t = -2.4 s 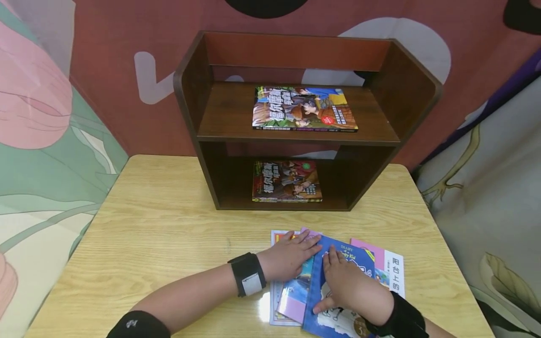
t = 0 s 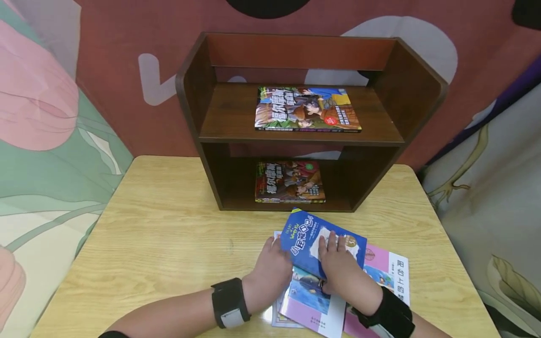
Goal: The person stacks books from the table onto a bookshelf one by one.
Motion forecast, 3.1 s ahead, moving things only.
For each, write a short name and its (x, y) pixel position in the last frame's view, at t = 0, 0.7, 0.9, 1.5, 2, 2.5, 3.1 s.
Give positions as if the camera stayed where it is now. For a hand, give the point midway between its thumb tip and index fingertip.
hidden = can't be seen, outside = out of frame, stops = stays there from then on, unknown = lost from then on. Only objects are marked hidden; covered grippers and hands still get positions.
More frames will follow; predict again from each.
blue Diary of a Wimpy Kid book: (322, 247) (320, 243) (317, 242) (307, 243) (303, 238) (300, 232) (304, 214)
left hand: (289, 266) (309, 246) (306, 245) (298, 247) (296, 243) (290, 240) (291, 233)
right hand: (324, 263) (324, 255) (321, 256) (327, 251) (330, 244) (328, 236) (337, 223)

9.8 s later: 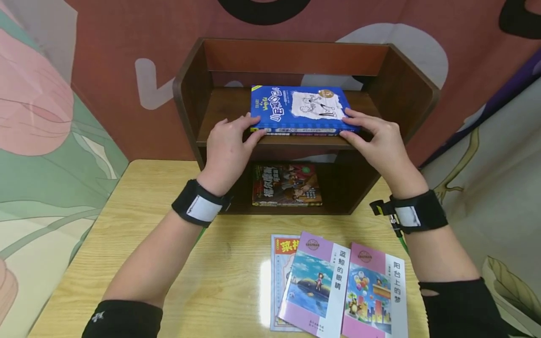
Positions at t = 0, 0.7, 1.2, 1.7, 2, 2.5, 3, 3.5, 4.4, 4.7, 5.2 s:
purple book with whale cover: (316, 284) (316, 284) (316, 284) (316, 284) (316, 284) (315, 282) (310, 279) (310, 277) (310, 276) (310, 273) (304, 266)
light blue cartoon book with red title banner: (283, 278) (283, 278) (283, 278) (283, 278) (283, 278) (283, 278) (279, 279) (280, 279) (279, 287) (279, 287) (283, 291)
left hand: (265, 125) (259, 133) (258, 160) (285, 231) (292, 259) (290, 270) (289, 273) (290, 281) (296, 272) (295, 272) (290, 276)
right hand: (345, 125) (349, 126) (344, 156) (312, 226) (304, 262) (301, 295) (299, 293) (300, 307) (305, 300) (303, 299) (292, 294)

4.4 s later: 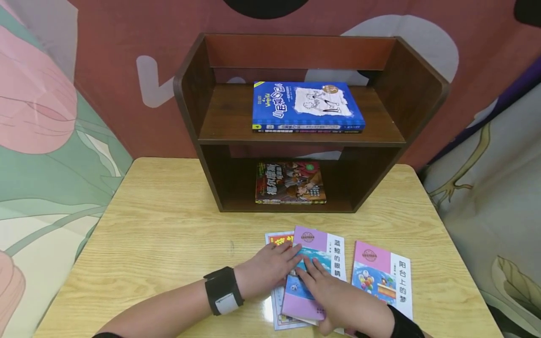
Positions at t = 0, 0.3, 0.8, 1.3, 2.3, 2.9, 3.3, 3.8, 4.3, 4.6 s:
purple book with whale cover: (314, 275) (314, 272) (307, 265) (303, 258) (302, 250) (296, 241) (297, 224) (294, 196) (292, 201) (292, 201)
left hand: (299, 271) (299, 271) (293, 275) (295, 276) (288, 243) (284, 240) (283, 226) (282, 201) (281, 207) (283, 211)
right hand: (308, 300) (306, 299) (296, 294) (307, 281) (316, 261) (323, 242) (324, 227) (319, 200) (314, 206) (310, 210)

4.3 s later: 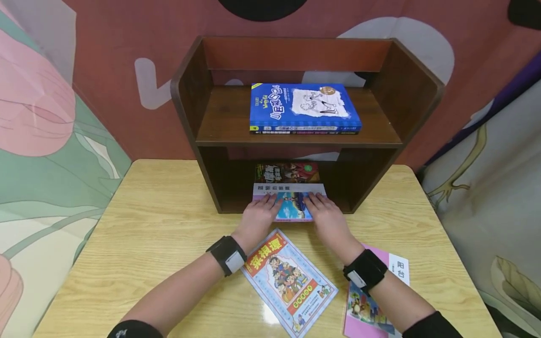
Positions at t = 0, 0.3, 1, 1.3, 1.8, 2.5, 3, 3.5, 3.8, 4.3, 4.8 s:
purple book with whale cover: (290, 202) (290, 202) (289, 204) (289, 202) (289, 191) (288, 182) stops
left hand: (279, 208) (282, 212) (280, 218) (281, 216) (282, 204) (281, 193) (280, 192) (281, 192) (280, 192) (281, 194) (283, 219)
right hand: (312, 207) (308, 211) (306, 216) (307, 215) (306, 203) (305, 191) (304, 190) (304, 191) (304, 191) (304, 192) (300, 204)

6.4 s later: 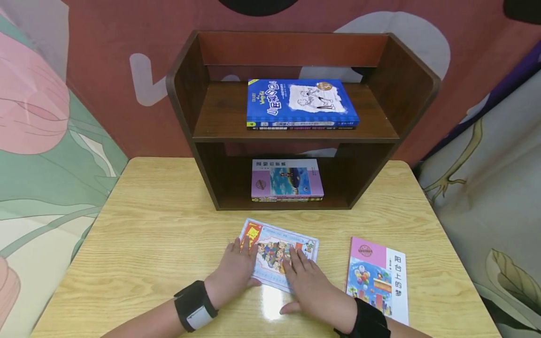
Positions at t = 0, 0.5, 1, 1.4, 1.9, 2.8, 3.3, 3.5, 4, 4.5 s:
light blue cartoon book with red title banner: (275, 255) (274, 256) (274, 257) (275, 258) (275, 255) (274, 255) (273, 249) (274, 245) (281, 217) (296, 194)
left hand: (259, 267) (258, 273) (257, 275) (259, 280) (255, 282) (260, 265) (256, 256) (259, 252) (267, 232) (282, 217)
right hand: (283, 287) (286, 280) (291, 273) (292, 273) (297, 270) (300, 261) (304, 251) (304, 246) (314, 221) (333, 205)

